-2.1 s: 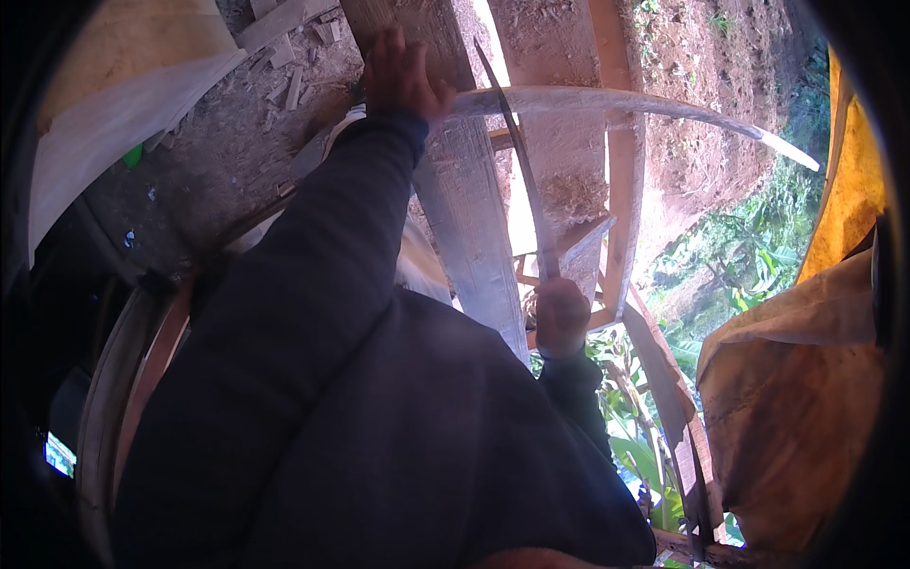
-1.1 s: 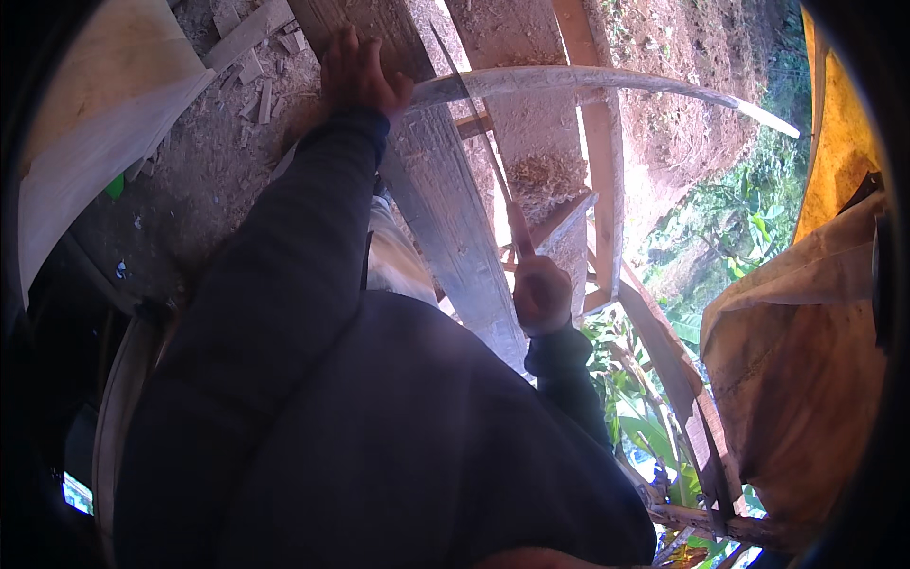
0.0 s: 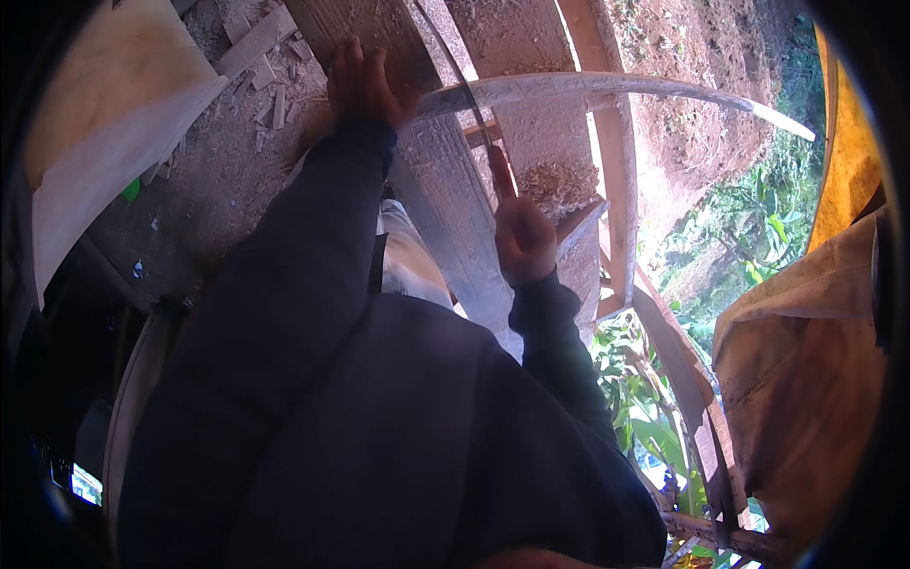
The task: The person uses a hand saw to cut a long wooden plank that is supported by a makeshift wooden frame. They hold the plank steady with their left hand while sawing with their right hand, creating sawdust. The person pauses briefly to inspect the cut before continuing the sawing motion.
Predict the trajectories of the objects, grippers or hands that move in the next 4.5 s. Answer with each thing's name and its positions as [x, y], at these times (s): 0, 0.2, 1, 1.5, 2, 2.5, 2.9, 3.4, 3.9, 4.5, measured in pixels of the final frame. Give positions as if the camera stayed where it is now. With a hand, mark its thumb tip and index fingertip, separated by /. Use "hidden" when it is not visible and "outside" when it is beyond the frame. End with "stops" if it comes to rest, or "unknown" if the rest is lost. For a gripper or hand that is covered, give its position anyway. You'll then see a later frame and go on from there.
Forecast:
hand saw with red handle: [481, 121] [511, 196] [473, 81] [493, 143] [506, 200] [484, 131] [483, 124] [528, 224] [643, 153] [649, 79]
right hand: [505, 226]/[497, 217] [540, 323]/[532, 324] [493, 179]/[487, 169] [520, 248]/[513, 243] [523, 322]/[515, 319] [508, 237]/[501, 235] [503, 232]/[496, 225] [554, 334]/[553, 330] [636, 163]/[650, 162] [546, 83]/[568, 77]

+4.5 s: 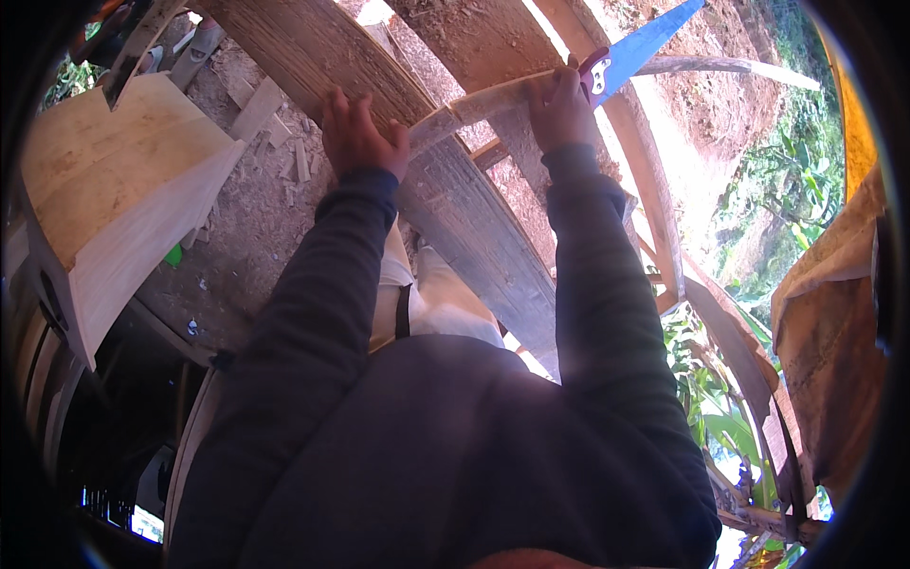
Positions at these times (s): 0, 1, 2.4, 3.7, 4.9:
hand saw with red handle: [636, 50] [632, 30] [517, 30] [279, 157] [296, 151]
long narrow wooden plank: [586, 80] [606, 64] [499, 149] [401, 152] [418, 147]
short wooden block: hidden [425, 145] [273, 318] [270, 410] [268, 399]
left hand: [389, 119]/[368, 92] [422, 143]/[393, 134] [271, 326]/[267, 298] [285, 421]/[273, 403] [281, 410]/[278, 395]
right hand: [535, 85]/[556, 72] [588, 83]/[603, 65] [460, 180]/[463, 169] [314, 209]/[309, 199] [343, 194]/[332, 186]

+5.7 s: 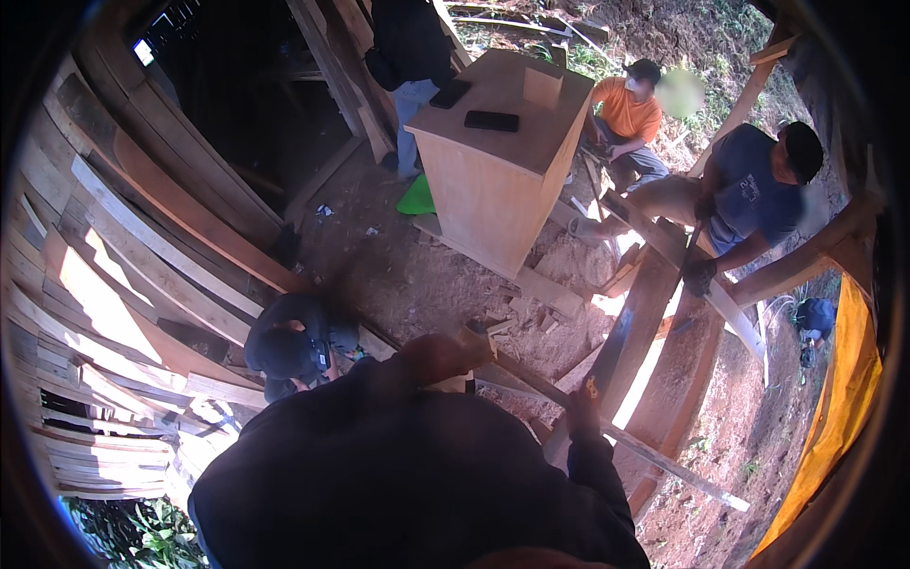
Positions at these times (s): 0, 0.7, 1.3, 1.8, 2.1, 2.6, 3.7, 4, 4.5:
hand saw with red handle: [604, 363] [587, 352] [584, 377] [613, 492] [618, 501] [633, 483] [618, 493] [610, 508] [597, 537]
long narrow wooden plank: [597, 424] [604, 425] [606, 426] [585, 416] [570, 408] [568, 408] [606, 427] [622, 439] [640, 450]
short wooden block: [475, 346] [455, 349] [476, 350] [484, 347] [480, 358] [479, 359] [469, 356] [496, 370] [551, 394]
left hand: [476, 375]/[468, 360] [441, 364]/[434, 343] [468, 364]/[464, 345] [475, 352]/[482, 337] [482, 360]/[488, 352] [478, 346]/[478, 343] [462, 349]/[464, 347] [483, 363]/[488, 359] [535, 388]/[542, 383]
right hand: [571, 405]/[571, 400] [545, 378]/[542, 375] [545, 425]/[546, 419] [569, 516]/[576, 510] [575, 525]/[582, 518] [591, 522]/[600, 513] [570, 528]/[584, 518] [553, 534]/[554, 530] [534, 555]/[564, 543]

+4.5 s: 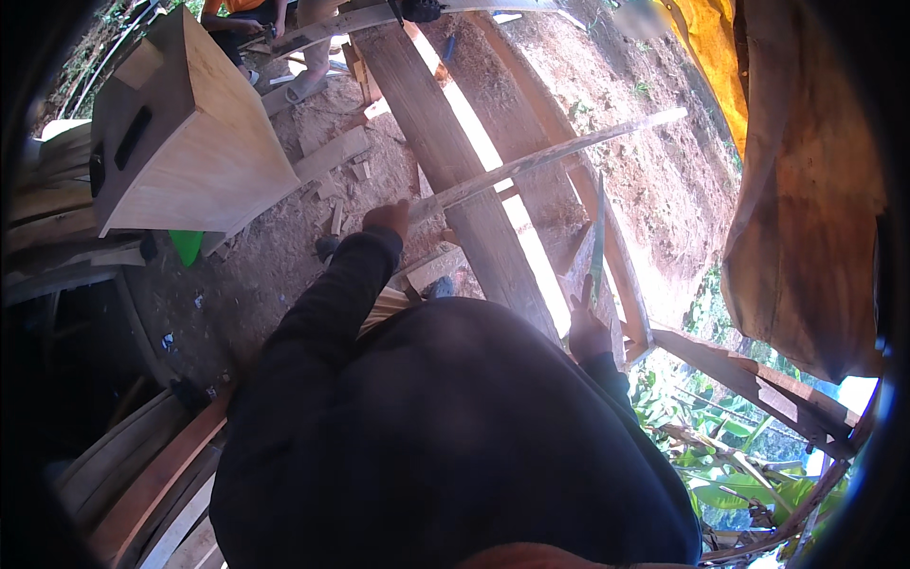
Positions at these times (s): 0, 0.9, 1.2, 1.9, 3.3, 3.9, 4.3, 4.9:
hand saw with red handle: [597, 253] [563, 271] [563, 278] [554, 254] [498, 278] [494, 238] [465, 231] [464, 240]
long narrow wooden plank: [537, 159] [488, 178] [485, 175] [509, 161] [511, 157] [525, 161] stops
short wooden block: [415, 211] [405, 215] [399, 207] [398, 203] [392, 196] [405, 224] [405, 221] [402, 216]
left hand: [399, 223]/[399, 213] [395, 244]/[387, 214] [394, 242]/[386, 216] [382, 223]/[375, 204] [375, 213]/[373, 194] [391, 240]/[385, 226] [401, 243]/[402, 236] [393, 242]/[390, 220]
right hand: [577, 319]/[582, 286] [558, 327]/[559, 314] [556, 338]/[565, 304] [566, 322]/[577, 271] [516, 323]/[507, 302] [535, 285]/[527, 279] [519, 278]/[514, 273] [519, 312]/[505, 277]

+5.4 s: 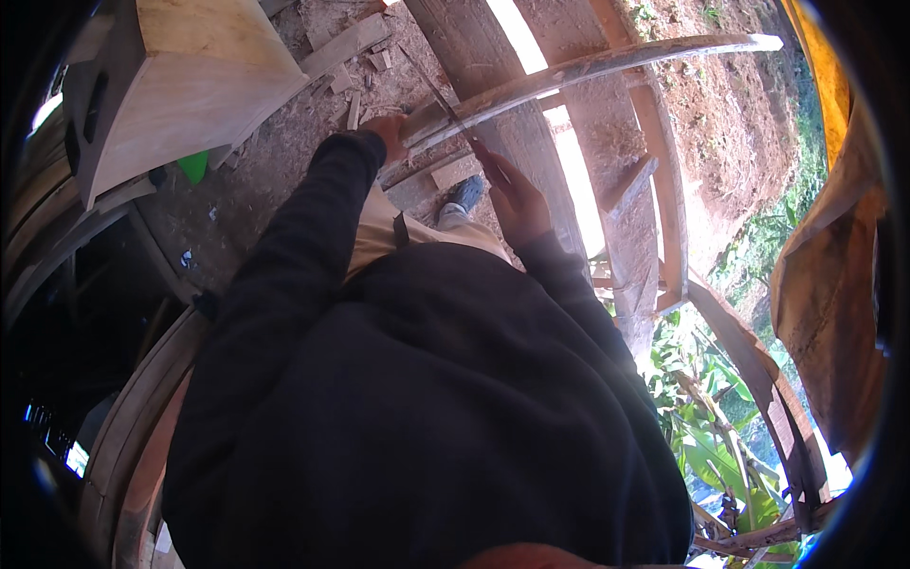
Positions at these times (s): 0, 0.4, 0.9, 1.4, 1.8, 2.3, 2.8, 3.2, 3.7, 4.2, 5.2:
hand saw with red handle: [458, 122] [468, 155] [479, 179] [494, 211] [466, 151] [463, 136] [454, 123] [474, 166] [486, 193] [495, 196] [463, 146]
right hand: [501, 206]/[493, 165] [515, 234]/[507, 193] [524, 251]/[510, 208] [540, 276]/[525, 242] [517, 218]/[505, 190] [509, 207]/[500, 179] [504, 195]/[498, 169] [525, 239]/[517, 208] [529, 260]/[522, 226] [536, 256]/[526, 226] [507, 214]/[499, 180]

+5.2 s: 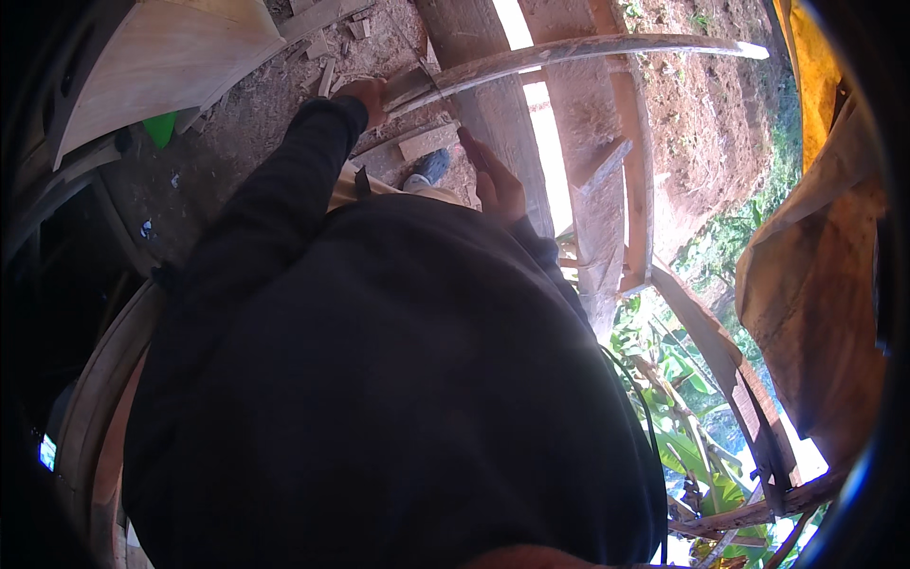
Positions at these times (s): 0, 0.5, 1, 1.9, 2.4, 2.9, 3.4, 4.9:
hand saw with red handle: [446, 105] [434, 74] [455, 102] [595, 71] [579, 6] [578, 15] outside [569, 7]
long narrow wooden plank: [566, 50] [565, 52] [564, 50] [565, 51] [579, 52] [567, 60] [543, 38] [538, 52]
short wooden block: [405, 87] [407, 84] [404, 85] [404, 81] [400, 90] [402, 85] [492, 139] [627, 180]
left hand: [383, 114]/[380, 93] [381, 113]/[381, 91] [384, 113]/[379, 92] [380, 106]/[371, 85] [382, 114]/[374, 95] [387, 112]/[376, 87] [481, 153]/[466, 139] [610, 197]/[613, 183]
right hand: [485, 177]/[479, 143] [467, 143]/[465, 115] [507, 159]/[496, 139] [529, 115]/[537, 102] [527, 66]/[533, 52] [519, 66]/[536, 50] [517, 29]/[529, 21] [507, 60]/[526, 46]

